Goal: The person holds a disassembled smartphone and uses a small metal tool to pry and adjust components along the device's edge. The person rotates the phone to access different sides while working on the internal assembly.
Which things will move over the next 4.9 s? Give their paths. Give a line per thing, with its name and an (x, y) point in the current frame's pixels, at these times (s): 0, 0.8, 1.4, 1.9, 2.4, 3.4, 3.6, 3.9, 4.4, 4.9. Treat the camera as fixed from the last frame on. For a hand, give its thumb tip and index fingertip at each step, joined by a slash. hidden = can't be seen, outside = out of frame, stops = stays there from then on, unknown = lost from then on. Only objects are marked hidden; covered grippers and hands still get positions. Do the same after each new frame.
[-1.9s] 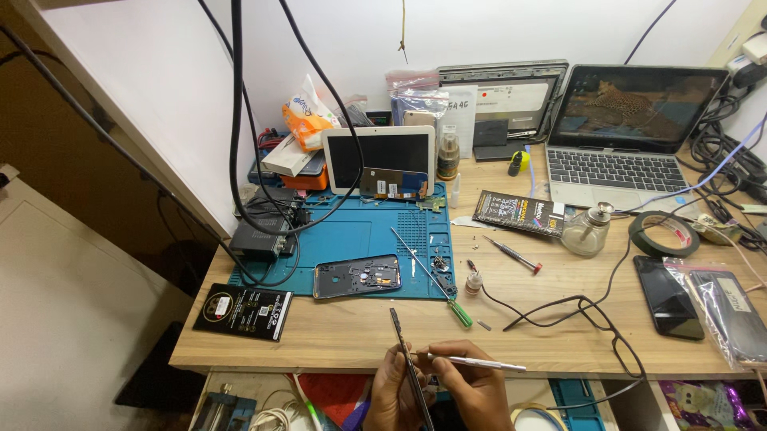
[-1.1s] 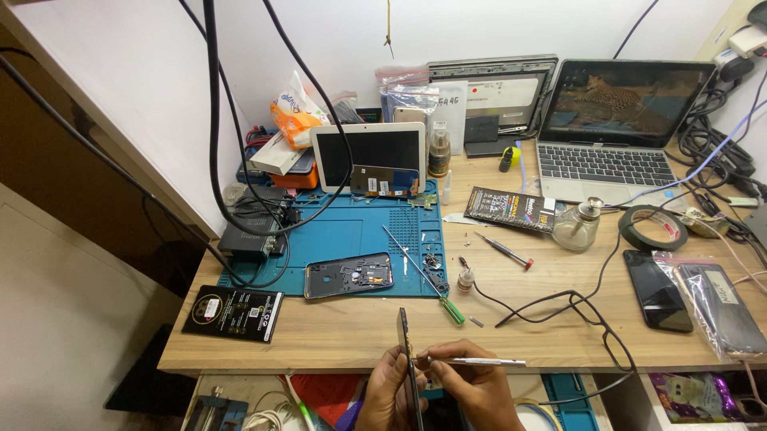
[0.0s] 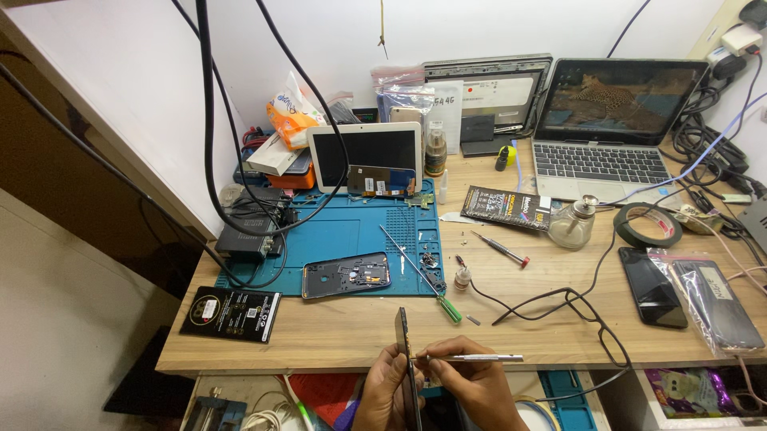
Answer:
silver metal precision knife: (472, 358) (471, 374) (471, 372) (470, 371) (471, 373) (467, 384) (467, 384) (467, 386) stops

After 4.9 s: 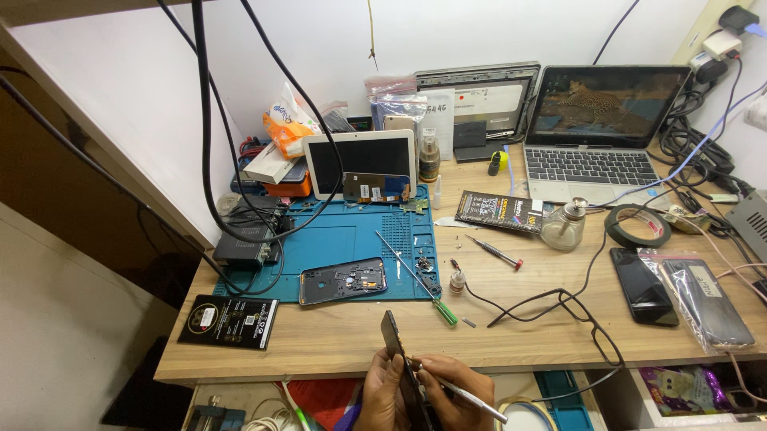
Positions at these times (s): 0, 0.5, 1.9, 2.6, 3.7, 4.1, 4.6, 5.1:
silver metal precision knife: (460, 391) (463, 382) (467, 373) stops

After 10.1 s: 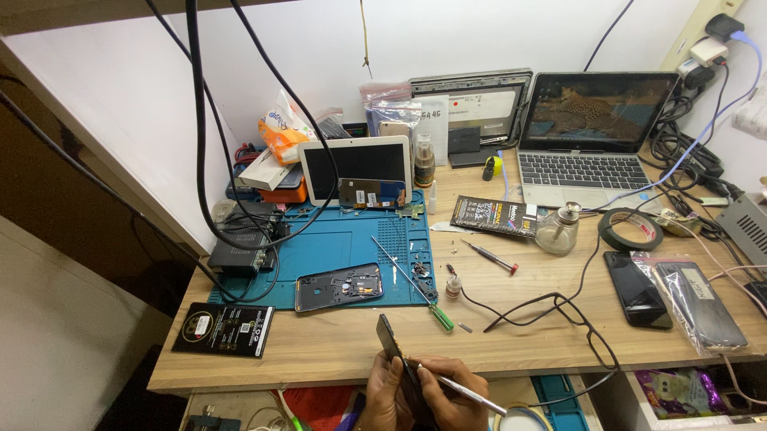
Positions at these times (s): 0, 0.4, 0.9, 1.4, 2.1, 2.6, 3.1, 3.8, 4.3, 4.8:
right hand: (421, 371)/(419, 365) (421, 370)/(419, 365) (423, 369)/(422, 364) (422, 373)/(421, 366) (408, 399)/(409, 385) (411, 404)/(413, 386) (426, 382)/(426, 367) (420, 382)/(417, 369) (428, 375)/(428, 364) (430, 364)/(430, 354)

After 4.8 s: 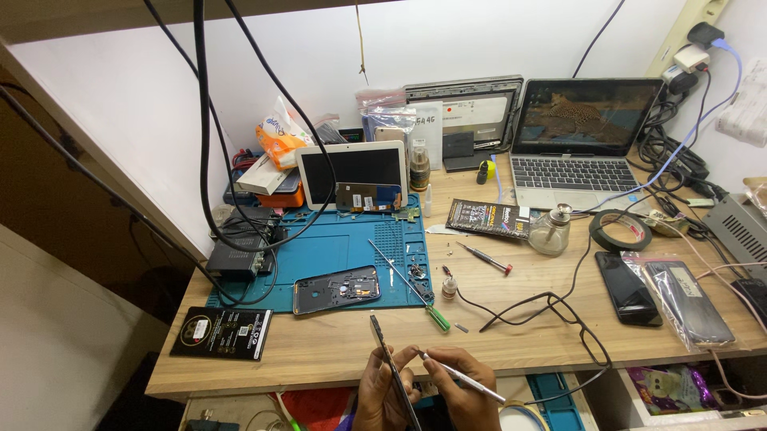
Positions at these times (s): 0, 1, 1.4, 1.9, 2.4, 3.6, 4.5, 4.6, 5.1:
silver metal precision knife: (463, 377) (465, 377) (468, 368) (469, 356) (469, 351) (461, 384) (455, 395) (460, 395) (454, 401)
right hand: (427, 364)/(427, 354) (430, 362)/(428, 349) (432, 356)/(430, 349) (438, 346)/(433, 345) (441, 340)/(436, 350) (430, 368)/(425, 361) (421, 381)/(421, 370) (421, 383)/(419, 369) (416, 380)/(413, 368)

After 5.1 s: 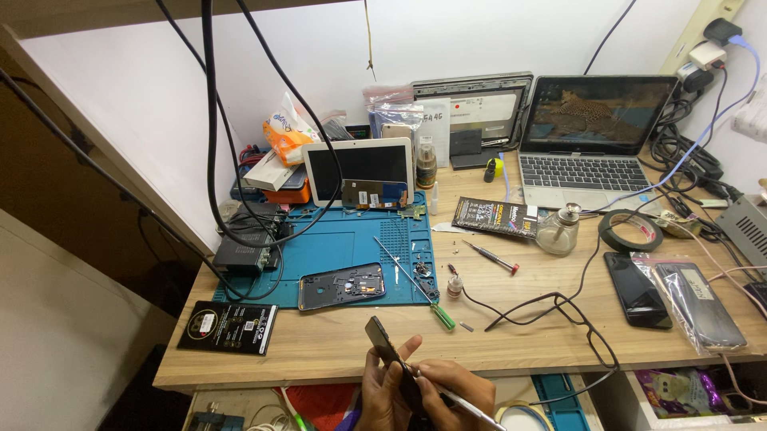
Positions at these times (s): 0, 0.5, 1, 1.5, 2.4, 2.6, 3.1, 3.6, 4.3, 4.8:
silver metal precision knife: (459, 401) (456, 401) (456, 402) (449, 407) (437, 416) (439, 416) (443, 414) (447, 412) (465, 386) (475, 356)
right hand: (421, 379)/(418, 367) (416, 378)/(413, 368) (416, 379)/(415, 370) (412, 393)/(410, 380) (412, 390)/(412, 382) (412, 394)/(412, 380) (412, 392)/(412, 378) (415, 384)/(412, 378) (431, 368)/(429, 356) (443, 346)/(437, 346)

